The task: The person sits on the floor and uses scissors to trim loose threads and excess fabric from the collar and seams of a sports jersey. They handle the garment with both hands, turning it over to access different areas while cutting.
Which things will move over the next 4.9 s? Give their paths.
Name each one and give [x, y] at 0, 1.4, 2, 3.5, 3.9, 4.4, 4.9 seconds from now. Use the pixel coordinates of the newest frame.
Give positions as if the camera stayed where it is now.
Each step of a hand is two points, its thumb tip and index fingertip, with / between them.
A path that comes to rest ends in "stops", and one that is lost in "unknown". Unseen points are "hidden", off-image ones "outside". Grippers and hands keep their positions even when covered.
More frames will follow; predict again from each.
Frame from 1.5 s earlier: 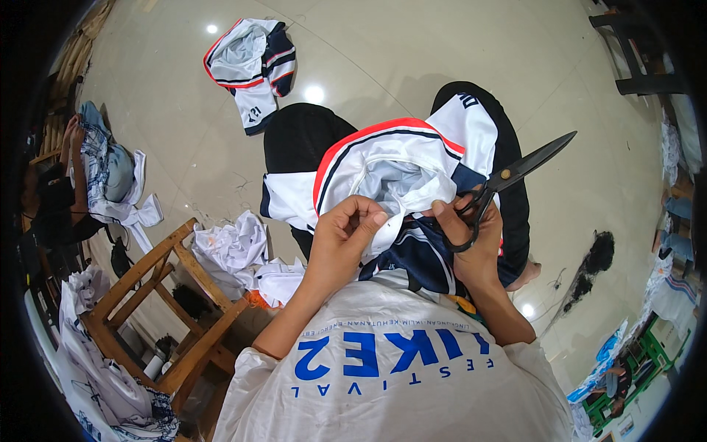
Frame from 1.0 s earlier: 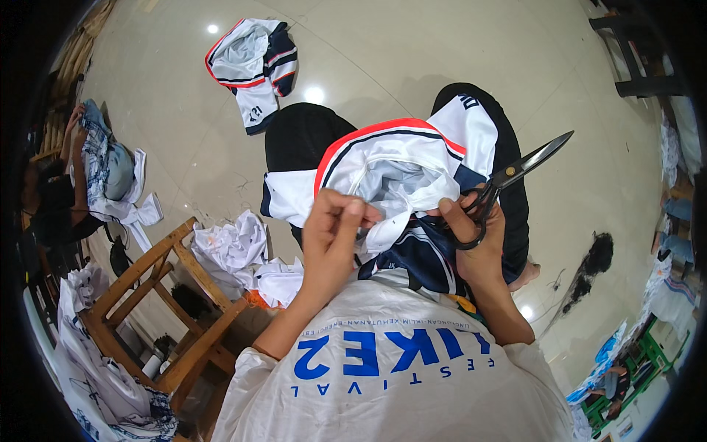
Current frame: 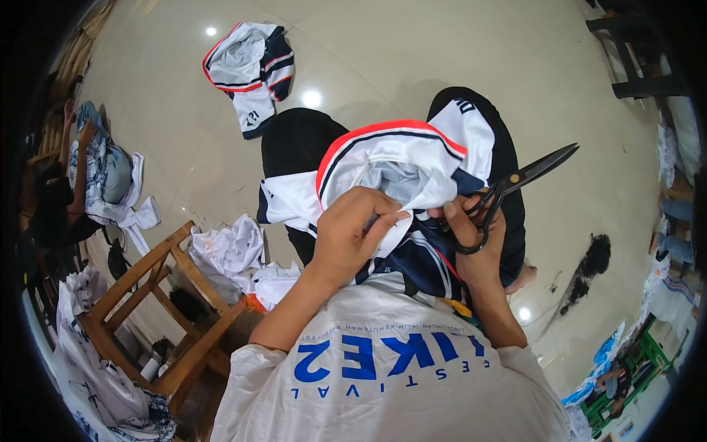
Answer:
white and navy jersey with red-trimmed collar: [395, 197] [400, 198] [399, 198] [409, 202] stops
large black scissors: [511, 181] [503, 176] [507, 175] [483, 169] [517, 185] [494, 184] [487, 204]
left hand: [403, 219]/[392, 216] [427, 254]/[425, 241] [404, 232]/[410, 214] [407, 190]/[404, 197] [398, 174]/[402, 189] [416, 203]/[422, 184] [407, 178]/[404, 174]
right hand: [448, 209]/[466, 204] [449, 209]/[466, 211] [449, 207]/[466, 208] [432, 205]/[449, 204] [469, 210]/[478, 214] [459, 222]/[465, 230] [452, 253]/[461, 254]

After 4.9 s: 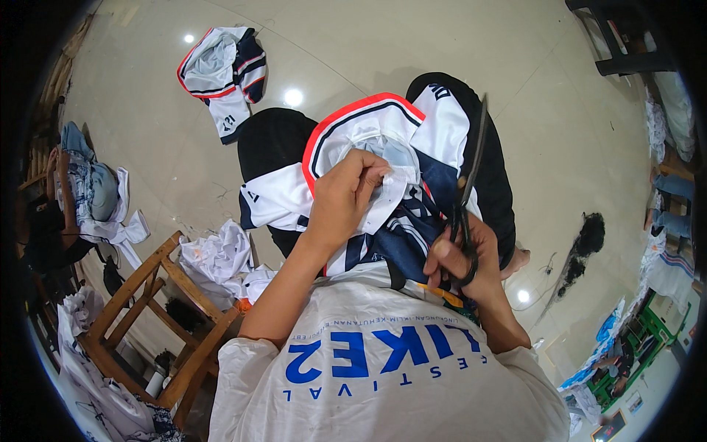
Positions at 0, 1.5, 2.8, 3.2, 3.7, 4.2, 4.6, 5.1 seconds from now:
large black scissors: [468, 190] [419, 235] [440, 219] [481, 136] [444, 124] [449, 120] [447, 117] [457, 120]
left hand: [383, 169]/[380, 166] [370, 153]/[377, 162] [357, 160]/[360, 162] [199, 211]/[206, 209] [260, 194]/[256, 185] [393, 171]/[390, 163] [389, 170]/[384, 167] [378, 163]/[371, 168]
right hand: [435, 243]/[445, 243] [435, 277]/[443, 289] [441, 258]/[448, 267] [438, 182]/[461, 185] [411, 177]/[432, 170] [409, 172]/[427, 168] [407, 169]/[425, 166] [415, 160]/[432, 160]

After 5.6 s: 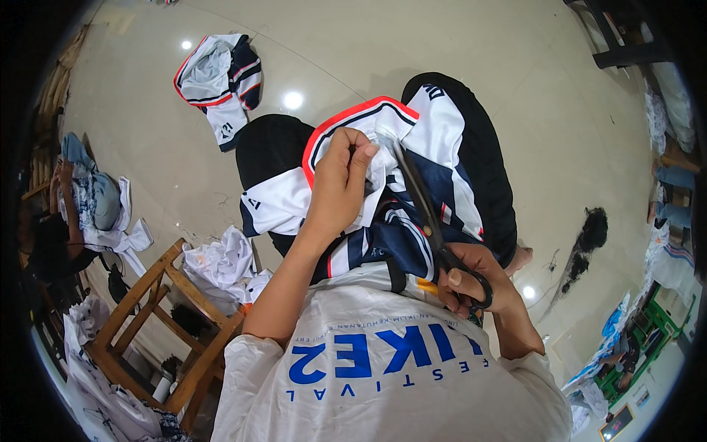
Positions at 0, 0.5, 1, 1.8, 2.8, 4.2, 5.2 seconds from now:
large black scissors: [429, 227] [419, 230] [418, 229] [432, 125] [459, 144] [455, 150] [425, 209]
left hand: [371, 146]/[365, 152] [366, 144]/[361, 149] [365, 148]/[363, 155] [359, 170]/[364, 172] [228, 215]/[223, 210] [386, 204]/[382, 201] [361, 201]/[361, 200]
right hand: [449, 270]/[447, 280] [441, 261]/[444, 282] [433, 263]/[438, 279] [402, 168]/[419, 181] [420, 193]/[433, 184] [416, 198]/[428, 186] [413, 263]/[431, 261]

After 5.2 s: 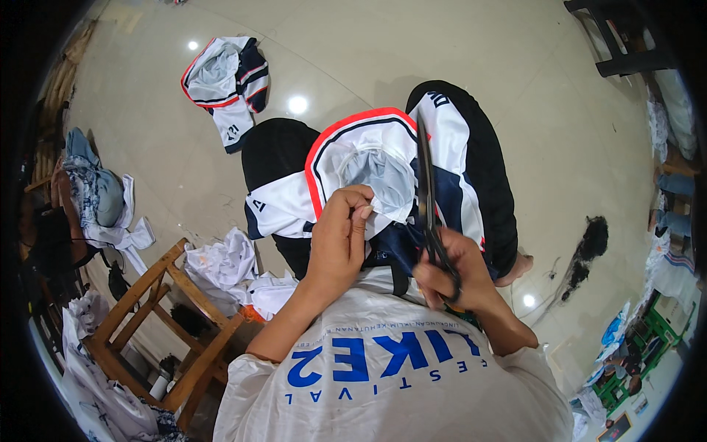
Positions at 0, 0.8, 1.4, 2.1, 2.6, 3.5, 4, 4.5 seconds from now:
large black scissors: [428, 215] [425, 270] [426, 269] [456, 223] [469, 210] [511, 121] [527, 141] [507, 137]
left hand: [365, 207]/[365, 206] [366, 210]/[365, 206] [368, 210]/[369, 208] [370, 213]/[366, 191] [242, 221]/[243, 219] [334, 161]/[328, 144] [352, 281]/[346, 278] [356, 268]/[363, 260]
right hand: [415, 269]/[433, 267] [455, 297]/[464, 318] [445, 301]/[450, 316] [461, 266]/[465, 277] [464, 255]/[469, 267] [487, 140]/[499, 159] [511, 149]/[518, 167] [502, 154]/[511, 161]

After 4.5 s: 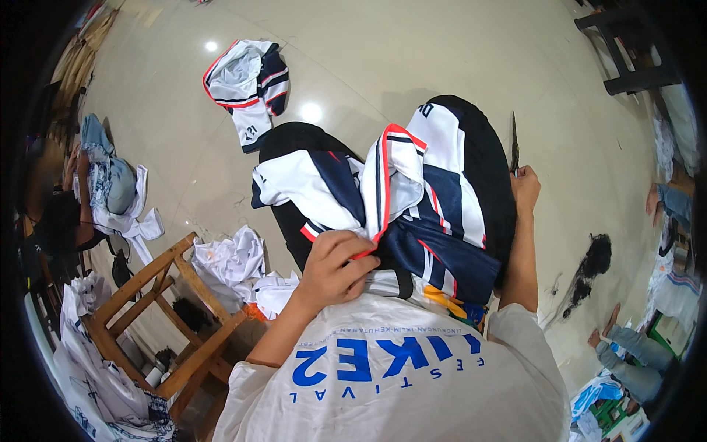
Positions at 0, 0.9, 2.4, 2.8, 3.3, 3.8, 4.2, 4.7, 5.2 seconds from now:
white and navy jersey with red-trimmed collar: [389, 208] [371, 210] [389, 198] [388, 204] [399, 212] [408, 210] [394, 202] [396, 181] [389, 200]
left hand: [364, 268]/[371, 261] [283, 196]/[277, 190] [304, 220]/[295, 215] [315, 226]/[319, 223] [292, 215]/[302, 201] [331, 230]/[321, 198] [271, 179]/[269, 165] [231, 175]/[218, 161] [305, 174]/[292, 149]
right hand: [510, 170]/[518, 177] [517, 175]/[515, 177] [473, 194]/[485, 197] [459, 198]/[460, 198] [488, 150]/[466, 155] [491, 131]/[470, 112] [454, 162]/[450, 137] [445, 121]/[437, 132] [390, 162]/[375, 144]

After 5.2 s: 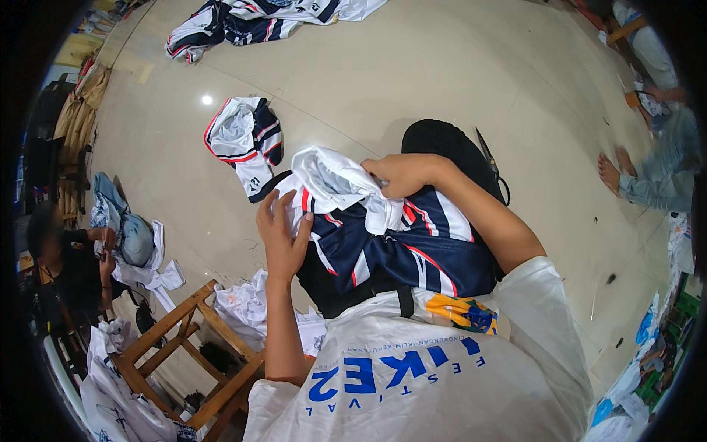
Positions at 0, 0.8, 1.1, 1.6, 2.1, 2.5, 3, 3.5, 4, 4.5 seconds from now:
white and navy jersey with red-trimmed collar: [381, 227] [353, 166] [302, 97] [295, 234] [374, 219] [378, 226] [367, 225] [372, 222] [371, 212] [368, 219]
left hand: [306, 215]/[291, 194] [215, 172]/[222, 168] [126, 187]/[106, 143] [58, 291]/[42, 276] [239, 211]/[236, 220] [259, 220]/[262, 218] [243, 243]/[250, 237] [320, 182]/[319, 167] [333, 179]/[309, 153] [310, 269]/[309, 269]
right hand: [380, 193]/[365, 179] [488, 114]/[425, 76] [507, 86]/[463, 6] [630, 74]/[618, 57] [445, 141]/[457, 131] [481, 131]/[487, 135] [479, 136]/[486, 137] [404, 165]/[392, 145] [393, 160]/[392, 115] [468, 227]/[479, 225]

